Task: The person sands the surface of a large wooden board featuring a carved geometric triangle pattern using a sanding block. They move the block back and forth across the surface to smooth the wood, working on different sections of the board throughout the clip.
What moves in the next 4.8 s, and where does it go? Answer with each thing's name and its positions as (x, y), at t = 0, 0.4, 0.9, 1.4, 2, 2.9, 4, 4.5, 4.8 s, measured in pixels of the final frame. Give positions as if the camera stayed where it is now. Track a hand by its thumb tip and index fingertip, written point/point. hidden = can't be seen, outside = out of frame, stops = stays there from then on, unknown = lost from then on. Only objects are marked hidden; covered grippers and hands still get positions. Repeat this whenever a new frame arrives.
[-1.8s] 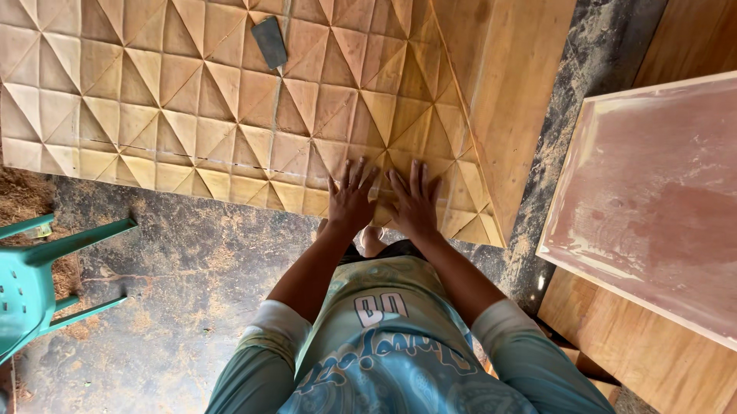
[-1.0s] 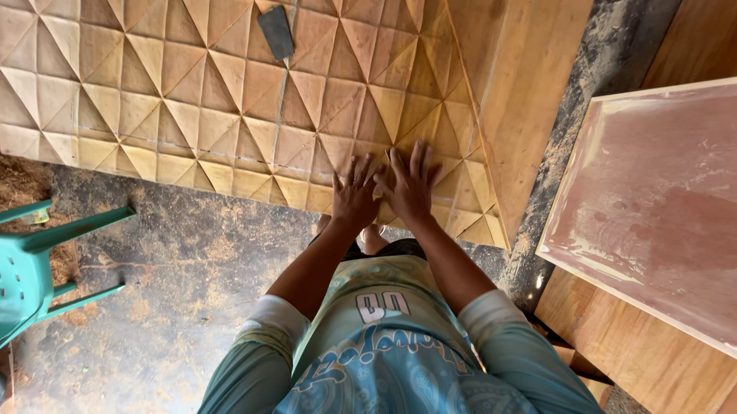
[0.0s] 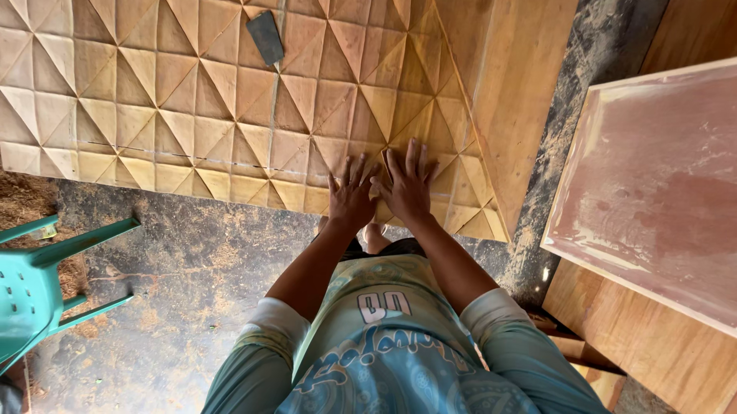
small reddish-brown sanding block: (386, 156) (385, 168) (430, 189) (405, 185) (398, 172) (387, 151) (400, 197) (403, 197) (393, 183)
right hand: (373, 192)/(390, 161) (373, 194)/(392, 161) (436, 197)/(436, 193) (406, 187)/(412, 192) (397, 178)/(403, 182) (386, 154)/(394, 159) (401, 197)/(406, 200) (399, 203)/(401, 195) (397, 188)/(395, 179)

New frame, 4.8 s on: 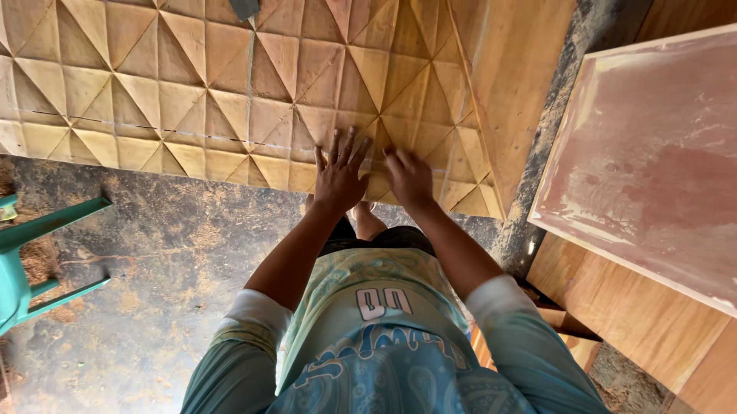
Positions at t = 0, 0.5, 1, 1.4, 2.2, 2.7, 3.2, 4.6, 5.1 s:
small reddish-brown sanding block: (386, 154) (446, 192) (428, 182) (406, 153) (394, 153) (403, 150) (374, 111) (367, 53) (368, 70)
left hand: (363, 178)/(368, 138) (401, 211)/(412, 172) (380, 157)/(372, 119) (390, 200)/(380, 162) (368, 203)/(363, 165) (261, 96)/(228, 72) (322, 71)/(299, 32) (324, 62)/(300, 25) (323, 64)/(299, 24)
right hand: (389, 160)/(388, 150) (444, 195)/(451, 197) (426, 180)/(431, 177) (404, 158)/(408, 146) (389, 162)/(389, 153) (402, 154)/(403, 155) (368, 122)/(367, 101) (364, 84)/(365, 62) (372, 85)/(365, 58)

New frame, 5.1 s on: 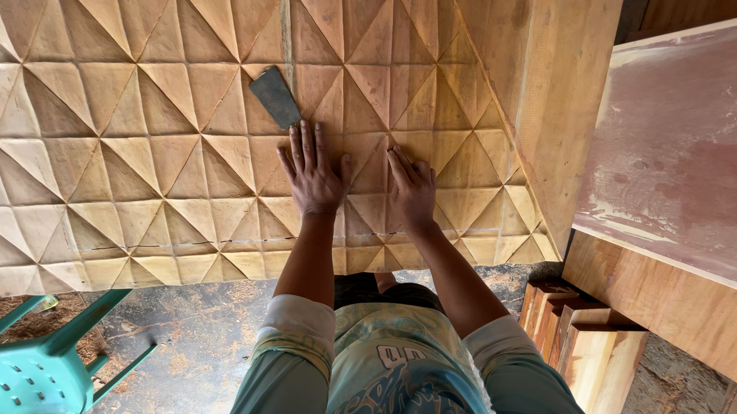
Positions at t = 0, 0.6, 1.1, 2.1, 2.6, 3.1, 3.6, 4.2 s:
small reddish-brown sanding block: (393, 151) (391, 149) (391, 170) hidden hidden hidden hidden hidden
left hand: (345, 152)/(315, 119) (344, 150)/(314, 119) (346, 151)/(316, 120) (341, 144)/(309, 111) (346, 129)/(316, 91) (351, 137)/(330, 92) stops
right hand: (398, 163)/(388, 141) (397, 166)/(389, 144) (391, 192)/(388, 173) (366, 190)/(366, 162) (366, 179)/(378, 142) (361, 190)/(374, 165) (362, 181)/(376, 155) (354, 189)/(380, 165)

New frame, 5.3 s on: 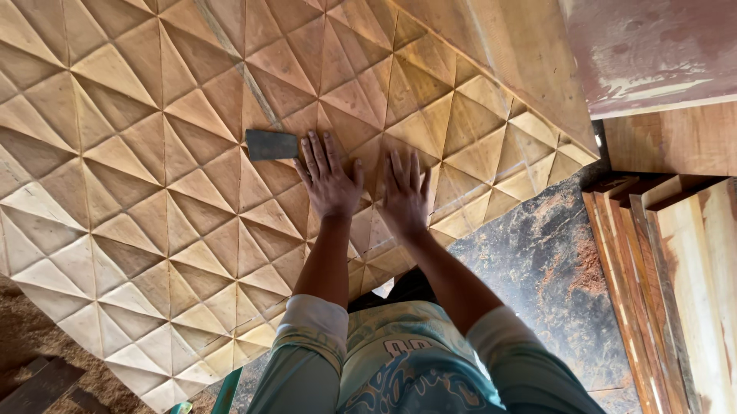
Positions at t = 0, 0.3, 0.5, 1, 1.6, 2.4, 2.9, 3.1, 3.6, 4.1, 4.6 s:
small reddish-brown sanding block: hidden hidden hidden hidden hidden hidden hidden hidden (384, 168) (388, 141) (385, 163)
right hand: (388, 183)/(387, 152) (376, 182)/(384, 153) (365, 187)/(382, 155) (366, 172)/(385, 147) (362, 180)/(380, 150) (364, 183)/(380, 153) (362, 175)/(380, 147) (374, 184)/(380, 165) (378, 171)/(388, 170) (383, 148)/(390, 152) (380, 155)/(387, 158)

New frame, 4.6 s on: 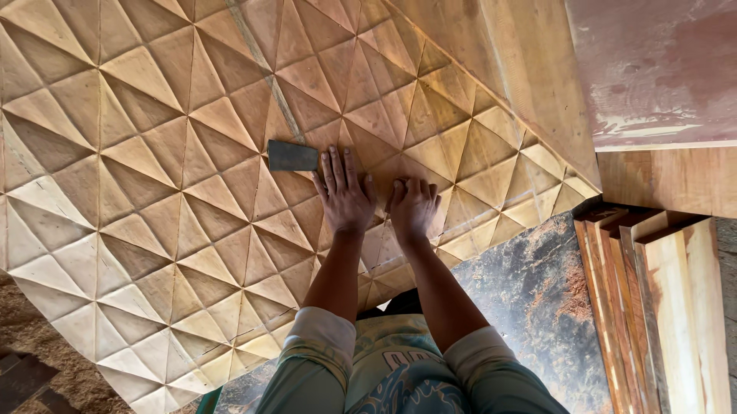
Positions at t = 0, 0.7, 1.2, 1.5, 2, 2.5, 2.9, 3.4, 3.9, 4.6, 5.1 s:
small reddish-brown sanding block: (403, 181) (402, 180) (406, 180) (404, 189) (409, 170) (407, 170) (405, 172) (402, 173) (400, 155) (402, 158) (400, 167)
right hand: (399, 172)/(406, 176) (397, 174)/(405, 176) (399, 175)/(408, 181) (399, 178)/(404, 180) (400, 173)/(406, 174) (397, 176)/(403, 168) (383, 196)/(399, 176) (386, 193)/(395, 172) (390, 187)/(399, 160) (386, 186)/(404, 160) (393, 196)/(407, 159)

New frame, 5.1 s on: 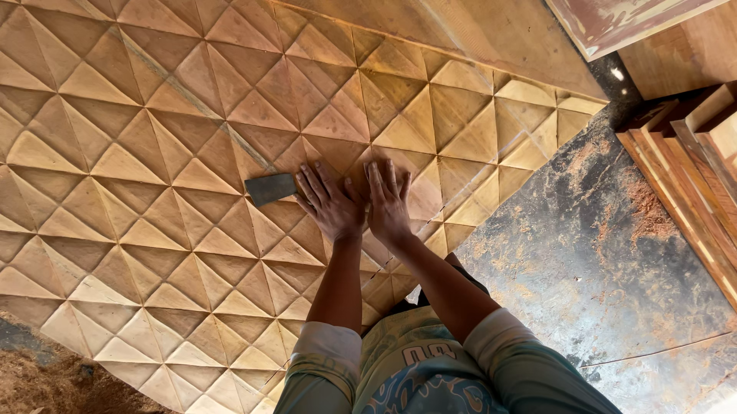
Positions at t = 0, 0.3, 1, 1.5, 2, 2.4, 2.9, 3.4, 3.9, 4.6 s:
right hand: (374, 196)/(372, 157) (370, 191)/(371, 155) (374, 187)/(372, 155) (376, 186)/(370, 156) (377, 191)/(367, 159) (376, 194)/(367, 159) (361, 187)/(371, 156) (373, 194)/(365, 158) (370, 191)/(367, 162) (378, 202)/(366, 177)

